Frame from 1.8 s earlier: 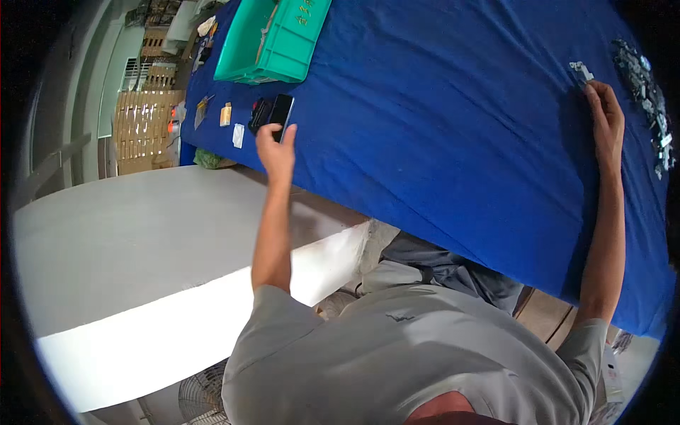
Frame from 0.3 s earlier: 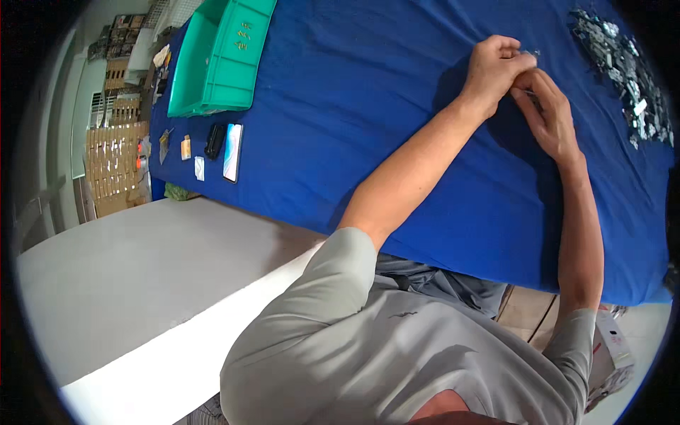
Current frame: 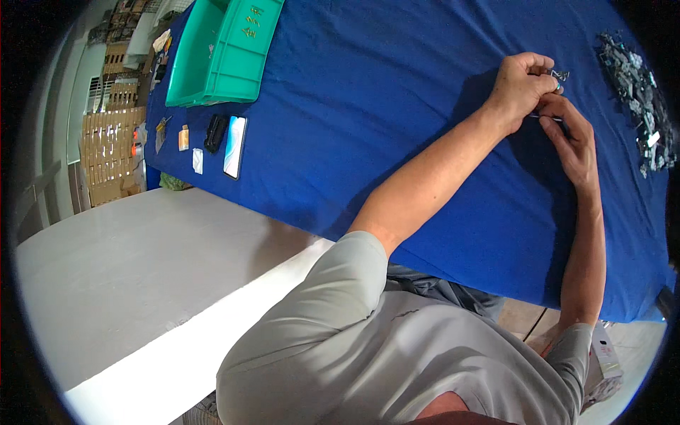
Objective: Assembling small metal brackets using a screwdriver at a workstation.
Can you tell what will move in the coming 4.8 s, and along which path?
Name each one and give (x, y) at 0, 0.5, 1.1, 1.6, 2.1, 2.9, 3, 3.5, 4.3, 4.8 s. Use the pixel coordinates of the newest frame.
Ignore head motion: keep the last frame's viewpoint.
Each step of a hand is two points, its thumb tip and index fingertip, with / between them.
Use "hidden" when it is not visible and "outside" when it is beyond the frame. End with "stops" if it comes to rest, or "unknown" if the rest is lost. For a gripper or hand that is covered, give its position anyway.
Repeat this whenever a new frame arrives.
metal hinge bracket: (557, 81) (519, 78) (513, 98) (511, 98) (511, 99) (512, 105) (511, 105) (509, 106) (494, 89) (492, 85)
thin metal screwdriver tool: (548, 117) (565, 92) (562, 91) (557, 90) (555, 90) (551, 91) (552, 92) (549, 90) (536, 74) (539, 77)
left hand: (555, 80)/(552, 65) (522, 59)/(531, 48) (532, 69)/(535, 60) (532, 73)/(535, 63) (533, 76)/(536, 66) (531, 83)/(535, 73) (532, 84)/(535, 73) (525, 80)/(530, 70) (510, 66)/(513, 57) (507, 61)/(510, 52)
right hand: (546, 119)/(544, 114) (562, 92)/(564, 92) (562, 95)/(566, 96) (555, 94)/(560, 95) (552, 92)/(557, 92) (549, 98)/(554, 94) (549, 95)/(554, 93) (546, 92)/(550, 92) (535, 85)/(541, 89) (535, 82)/(539, 90)

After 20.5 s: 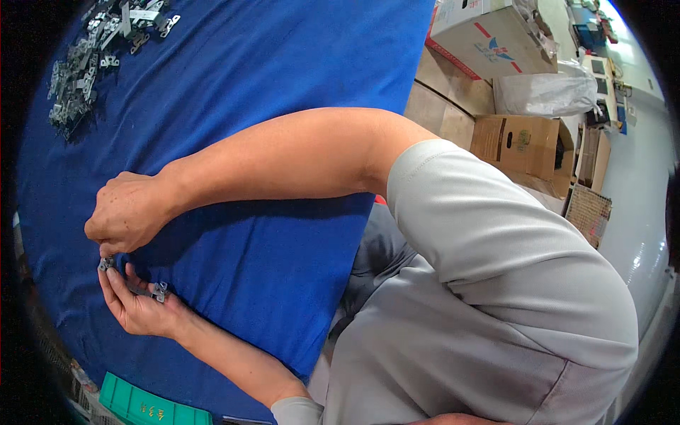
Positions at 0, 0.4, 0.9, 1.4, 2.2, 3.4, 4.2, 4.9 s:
right hand: (104, 262)/(111, 241) (107, 258)/(111, 240) (111, 260)/(113, 239) (109, 254)/(112, 237) (116, 250)/(117, 235) (114, 259)/(118, 238) (111, 262)/(115, 237) (108, 261)/(115, 237)

